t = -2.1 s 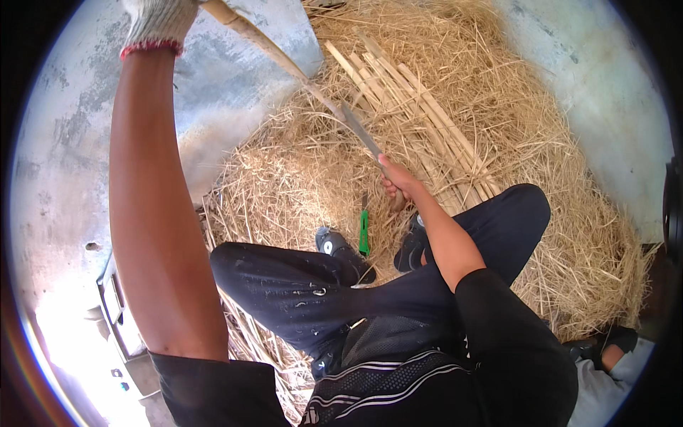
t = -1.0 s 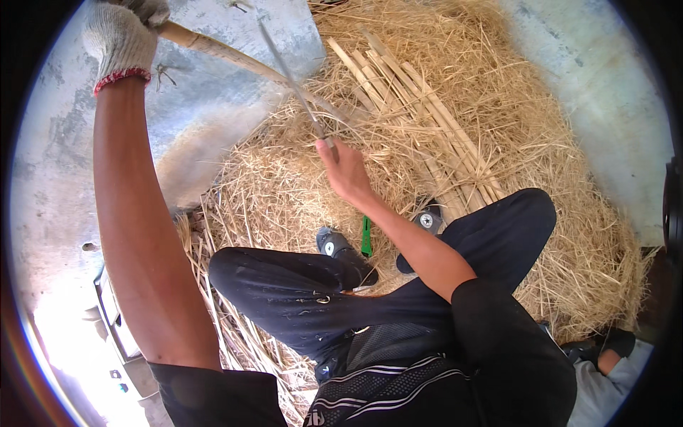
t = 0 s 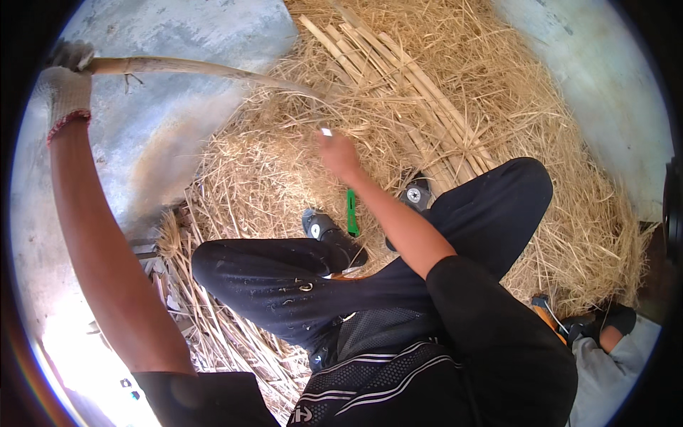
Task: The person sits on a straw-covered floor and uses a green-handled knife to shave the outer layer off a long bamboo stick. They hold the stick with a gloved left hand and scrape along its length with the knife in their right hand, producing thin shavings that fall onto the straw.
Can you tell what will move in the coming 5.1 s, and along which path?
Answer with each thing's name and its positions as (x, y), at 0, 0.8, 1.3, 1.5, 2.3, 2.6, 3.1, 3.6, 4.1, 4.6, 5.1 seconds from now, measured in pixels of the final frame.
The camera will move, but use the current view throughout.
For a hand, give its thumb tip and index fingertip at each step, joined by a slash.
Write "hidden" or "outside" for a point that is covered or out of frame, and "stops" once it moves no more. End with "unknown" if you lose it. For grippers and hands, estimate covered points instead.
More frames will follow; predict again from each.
long bamboo stick: (201, 68) (176, 86) (176, 110) (171, 107) (183, 88) (184, 88) (191, 100) (203, 113) (192, 84) (108, 165) (124, 172)
large metal knife: (320, 122) (292, 112) (282, 128) (308, 121) (312, 127) (327, 139) (358, 93) (543, 140) (529, 157) stops
green-handled utility knife: (351, 207) (351, 207) (351, 207) (351, 207) (351, 207) (351, 207) (351, 207) (351, 207) (351, 207) (346, 202) (348, 164)
right hand: (319, 134)/(327, 145) (297, 138)/(304, 155) (281, 146)/(292, 158) (294, 144)/(304, 152) (320, 140)/(327, 153) (330, 147)/(339, 156) (356, 90)/(362, 107) (541, 144)/(548, 149) (428, 90)/(428, 88) (348, 209)/(356, 211) (355, 167)/(361, 170)

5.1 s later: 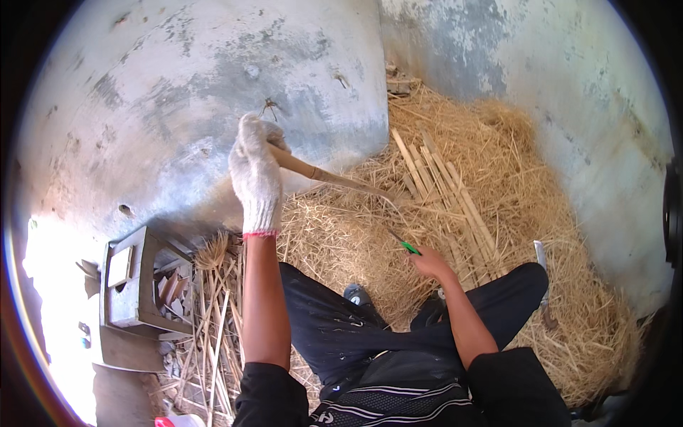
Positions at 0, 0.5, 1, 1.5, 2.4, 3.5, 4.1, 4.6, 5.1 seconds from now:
long bamboo stick: (323, 176) (310, 184) (268, 196) (264, 265) (322, 307) (336, 289) (332, 310) (347, 307) (362, 312)
green-handled utility knife: (412, 250) (487, 290) (434, 295) (412, 302) (373, 304) (341, 292) (353, 300) (347, 281) (363, 297)
left hand: (249, 115)/(278, 136) (228, 62)/(274, 105) (124, 35)/(149, 41) (167, 98)/(152, 92) (199, 316)/(210, 303) (214, 326)/(258, 333) (230, 326)/(265, 336) (246, 309)/(277, 330) (274, 324)/(290, 339)
right hand: (411, 256)/(414, 261) (480, 293)/(473, 297) (425, 293)/(421, 294) (409, 301)/(403, 304) (367, 307)/(367, 297) (342, 308)/(353, 304) (349, 305)/(354, 293) (358, 283)/(365, 272) (356, 299)/(362, 286)

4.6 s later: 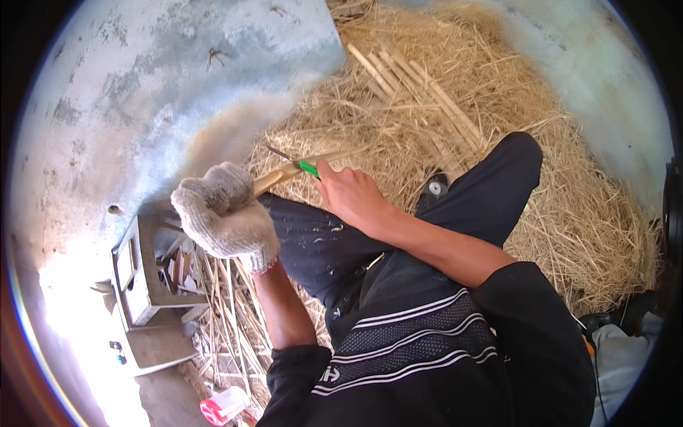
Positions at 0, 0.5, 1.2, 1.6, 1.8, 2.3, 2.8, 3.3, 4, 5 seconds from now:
long bamboo stick: (286, 171) (300, 169) (288, 163) (293, 156) (292, 150) (296, 150) (301, 145) (282, 152) (293, 147) (296, 135)
green-handled utility knife: (306, 168) (316, 171) (303, 182) (306, 178) (309, 176) (312, 169) (316, 172) (322, 165) (315, 173) (346, 160)
left hand: (177, 190)/(219, 213) (200, 193)/(231, 220) (190, 191)/(221, 217) (177, 207)/(214, 218) (180, 207)/(218, 219) (167, 203)/(213, 217) (189, 187)/(225, 216) (191, 185)/(222, 208) (193, 197)/(232, 201) (186, 185)/(229, 197)
right hand: (330, 177)/(335, 165) (323, 187)/(330, 174) (310, 196)/(319, 184) (309, 194)/(321, 184) (312, 189)/(324, 183) (313, 184)/(323, 178) (318, 186)/(328, 180) (326, 179)/(331, 181) (320, 189)/(330, 181) (353, 173)/(362, 166)

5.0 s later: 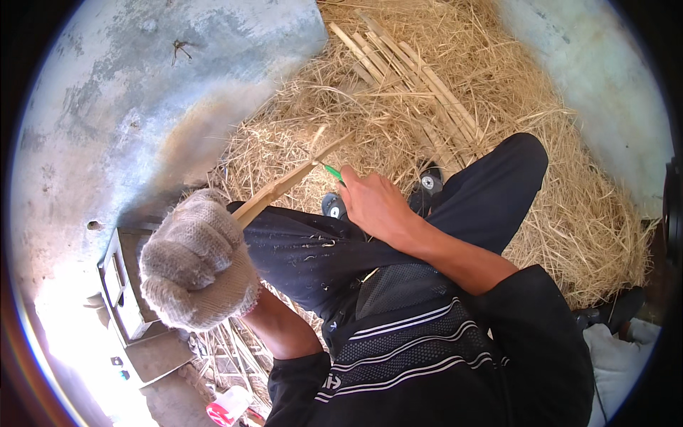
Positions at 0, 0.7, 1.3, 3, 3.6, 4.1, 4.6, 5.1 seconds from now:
long bamboo stick: (275, 189) (266, 188) (266, 183) (258, 183) (275, 190) (276, 194) (283, 195) (309, 204)
green-handled utility knife: (333, 172) (357, 158) (311, 173) (291, 189) (301, 188) (305, 192) (309, 191) (344, 178)
left hand: (151, 300)/(205, 283) (137, 261)/(180, 282) (137, 276)/(181, 277) (127, 243)/(181, 267) (145, 261)/(196, 267) (157, 255)/(205, 271) (168, 246)/(215, 266) (186, 275)/(240, 299)
right hand: (343, 187)/(352, 178) (358, 164)/(364, 170) (313, 188)/(324, 183) (312, 197)/(321, 185) (308, 206)/(319, 197) (312, 211)/(323, 205) (318, 211)/(326, 201) (347, 192)/(361, 190)

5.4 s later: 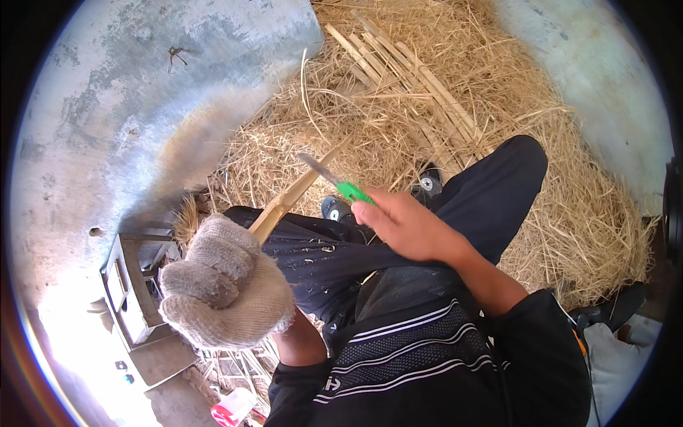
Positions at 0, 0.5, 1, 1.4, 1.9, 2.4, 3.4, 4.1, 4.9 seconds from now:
long bamboo stick: (283, 203) (286, 190) (262, 189) (265, 189) (259, 181) (247, 189) (270, 207) (306, 180) (290, 181)
green-handled utility knife: (348, 190) (320, 185) (315, 176) (417, 159) (309, 179) (312, 164) (300, 185) (338, 173) (323, 160)
left hand: (164, 311)/(218, 301) (167, 302)/(222, 297) (130, 255)/(181, 279) (133, 260)/(183, 283) (129, 251)/(172, 278) (134, 250)/(174, 276) (166, 286)/(199, 296) (156, 247)/(190, 269) (155, 263)/(197, 283)
right hand: (355, 209)/(361, 216) (326, 205)/(338, 196) (323, 187)/(339, 183) (401, 167)/(409, 163) (313, 192)/(326, 189) (322, 176)/(330, 168) (324, 199)/(330, 187) (336, 170)/(335, 192) (330, 175)/(339, 171)

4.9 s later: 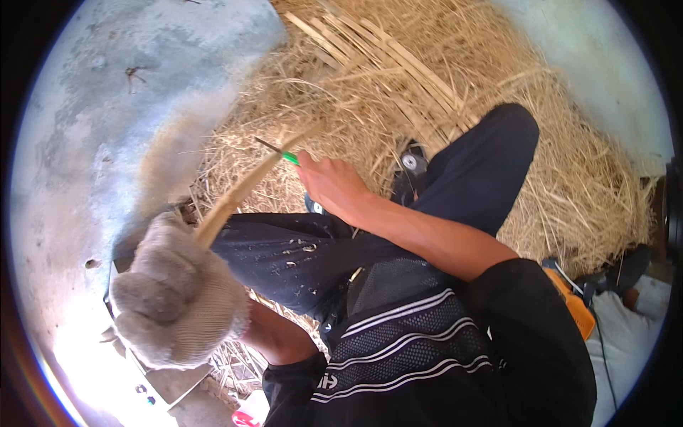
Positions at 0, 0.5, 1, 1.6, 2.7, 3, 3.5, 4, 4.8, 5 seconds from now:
long bamboo stick: (233, 197) (212, 230) (203, 241) (255, 111) (246, 203) (229, 175) (196, 131) (197, 167) (223, 187) (224, 192)
green-handled utility knife: (289, 157) (315, 165) (329, 156) (308, 21) (284, 211) (291, 192) (255, 167) outside (268, 65) outside
left hand: (116, 309)/(162, 318) (129, 317)/(160, 320) outside/(171, 425) (254, 344)/(251, 337) (271, 283)/(272, 278) (284, 265)/(279, 239) (233, 225)/(262, 217) (237, 288)/(266, 277) (248, 262)/(276, 274) (256, 292)/(283, 286)
right hand: (298, 172)/(308, 165) (319, 171)/(324, 173) (321, 155)/(325, 173) (280, 4)/(263, 12) (270, 188)/(253, 183) (283, 216)/(289, 175) (263, 193)/(277, 144) outside (291, 90)/(319, 72) outside

